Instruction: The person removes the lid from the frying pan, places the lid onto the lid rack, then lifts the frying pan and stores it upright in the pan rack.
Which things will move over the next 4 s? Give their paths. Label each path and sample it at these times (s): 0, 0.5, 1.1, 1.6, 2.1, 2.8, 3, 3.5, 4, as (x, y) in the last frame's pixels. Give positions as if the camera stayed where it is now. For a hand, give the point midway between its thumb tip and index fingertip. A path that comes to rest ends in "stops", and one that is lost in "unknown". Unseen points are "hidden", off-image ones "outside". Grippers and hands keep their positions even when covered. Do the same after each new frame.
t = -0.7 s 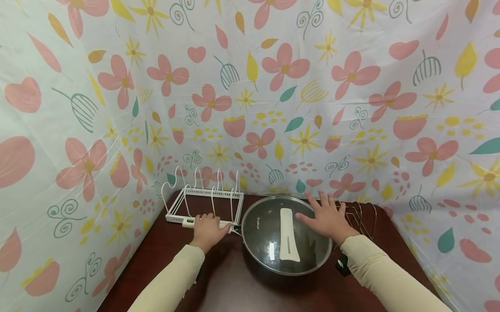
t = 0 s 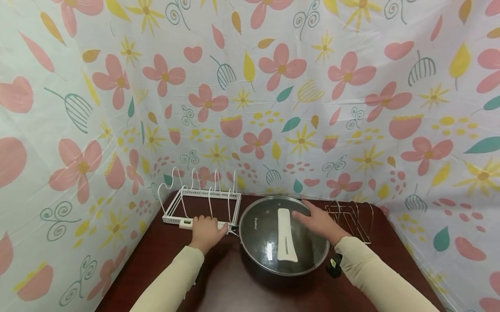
right hand: (306, 206) (306, 209) (301, 215) (295, 216) (294, 216) (290, 223) unknown

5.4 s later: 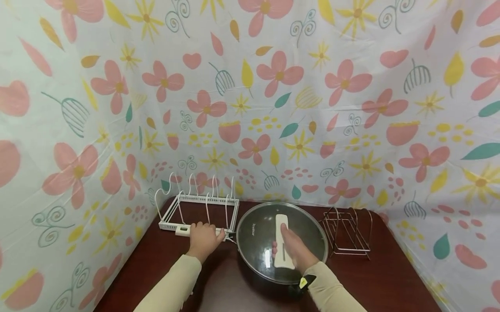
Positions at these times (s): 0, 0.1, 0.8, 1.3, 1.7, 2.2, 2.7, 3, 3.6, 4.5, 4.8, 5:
glass pan lid with white handle: (283, 242) (283, 242) (283, 242) (283, 241) (282, 241) (282, 242) (282, 241) (282, 241) (287, 235) (291, 225) (292, 221) (293, 219)
right hand: (287, 227) (287, 228) (285, 229) (285, 228) (285, 228) (286, 228) (286, 227) (287, 227) (290, 221) (295, 210) (297, 206) (297, 204)

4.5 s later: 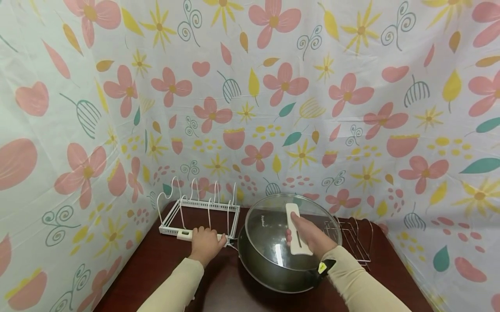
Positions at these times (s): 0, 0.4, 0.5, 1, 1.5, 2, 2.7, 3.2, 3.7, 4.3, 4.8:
glass pan lid with white handle: (294, 231) (295, 227) (296, 226) (301, 219) (314, 212) (326, 209) (342, 202) (350, 200) (362, 195) (379, 191) (394, 190)
right hand: (298, 217) (299, 213) (300, 211) (304, 205) (313, 199) (325, 194) (337, 188) (342, 185) (351, 183) (366, 180) (377, 180)

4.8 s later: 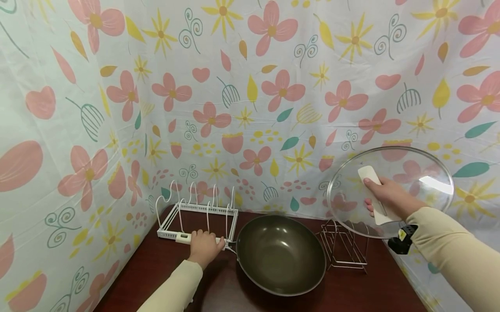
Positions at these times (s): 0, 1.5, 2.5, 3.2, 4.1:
glass pan lid with white handle: (388, 192) (405, 197) (399, 203) (400, 206) (399, 209)
left hand: (225, 242) (226, 243) (228, 236) (265, 217) (315, 234)
right hand: (372, 183) (386, 194) (382, 201) (384, 199) (384, 205)

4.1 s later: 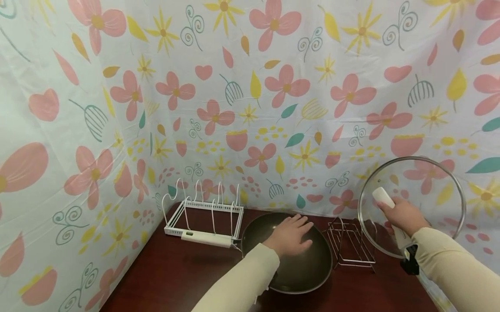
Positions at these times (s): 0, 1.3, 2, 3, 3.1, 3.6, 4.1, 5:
glass pan lid with white handle: (409, 208) (404, 212) (406, 218) (403, 223) (403, 223) (402, 221) (397, 220) (392, 222)
left hand: (320, 232) (351, 269) (358, 276) (358, 277) (359, 278) (358, 278) (357, 277) (355, 275)
right hand: (393, 204) (388, 208) (390, 214) (387, 217) (389, 217) (388, 216) (384, 217) (378, 220)

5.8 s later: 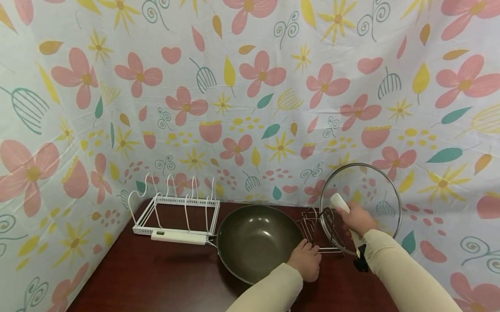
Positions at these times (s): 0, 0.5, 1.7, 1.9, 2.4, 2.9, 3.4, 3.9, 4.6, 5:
left hand: (329, 262) (329, 262) (329, 261) (329, 261) (329, 262) (330, 262) (330, 262) (333, 253) (287, 222) (245, 215)

